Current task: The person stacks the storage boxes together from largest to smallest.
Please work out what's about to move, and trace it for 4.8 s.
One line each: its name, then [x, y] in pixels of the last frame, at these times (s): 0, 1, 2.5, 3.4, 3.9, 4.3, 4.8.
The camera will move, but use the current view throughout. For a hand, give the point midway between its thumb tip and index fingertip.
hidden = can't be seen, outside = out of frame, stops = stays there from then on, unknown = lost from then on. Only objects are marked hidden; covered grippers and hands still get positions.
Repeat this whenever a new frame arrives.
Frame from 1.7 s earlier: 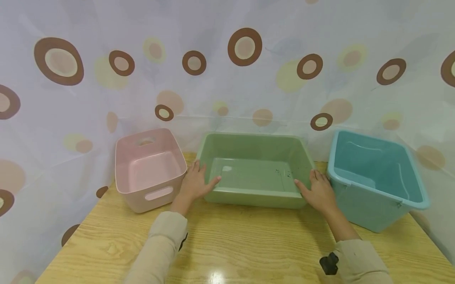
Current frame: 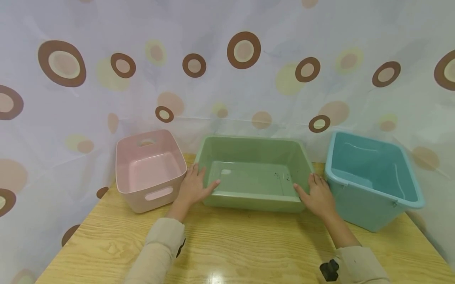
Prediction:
green plastic tub: [254, 174] hidden [254, 178] [254, 180] [255, 181] stops

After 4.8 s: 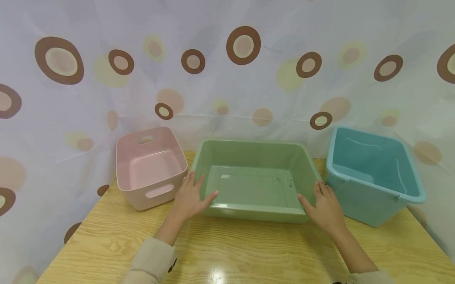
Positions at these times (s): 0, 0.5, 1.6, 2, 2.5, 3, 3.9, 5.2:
green plastic tub: [255, 181] [255, 183] [255, 185] [255, 186] [255, 188] [255, 189] stops

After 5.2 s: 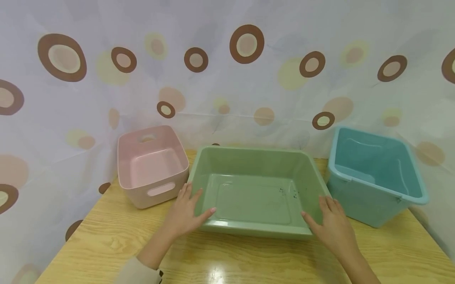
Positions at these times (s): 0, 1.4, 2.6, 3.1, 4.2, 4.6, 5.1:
left hand: [213, 196] [180, 188] [135, 175] [131, 174] [132, 180] [128, 181] [125, 184]
right hand: [312, 202] [239, 204] [197, 187] [195, 178] [194, 172] [191, 171] [187, 172]

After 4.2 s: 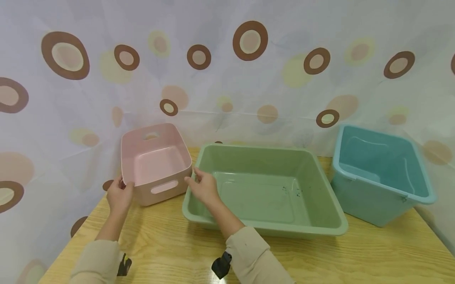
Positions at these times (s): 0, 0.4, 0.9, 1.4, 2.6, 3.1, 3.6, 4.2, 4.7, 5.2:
pink storage box with cutout handles: [155, 164] [154, 165] [152, 167] [148, 170] [143, 176] [142, 175] [143, 175] [142, 175] [138, 177] [137, 180]
left hand: [136, 177] [132, 179] [129, 181] [124, 184] [112, 189] [120, 192] [125, 198] [136, 200] [126, 198] [123, 198]
right hand: [197, 171] [194, 169] [190, 171] [184, 173] [176, 185] [177, 185] unknown

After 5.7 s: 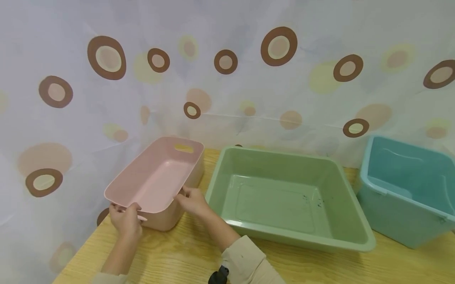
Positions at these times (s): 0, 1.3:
pink storage box with cutout handles: [157, 182] [151, 190]
left hand: [142, 199] [118, 208]

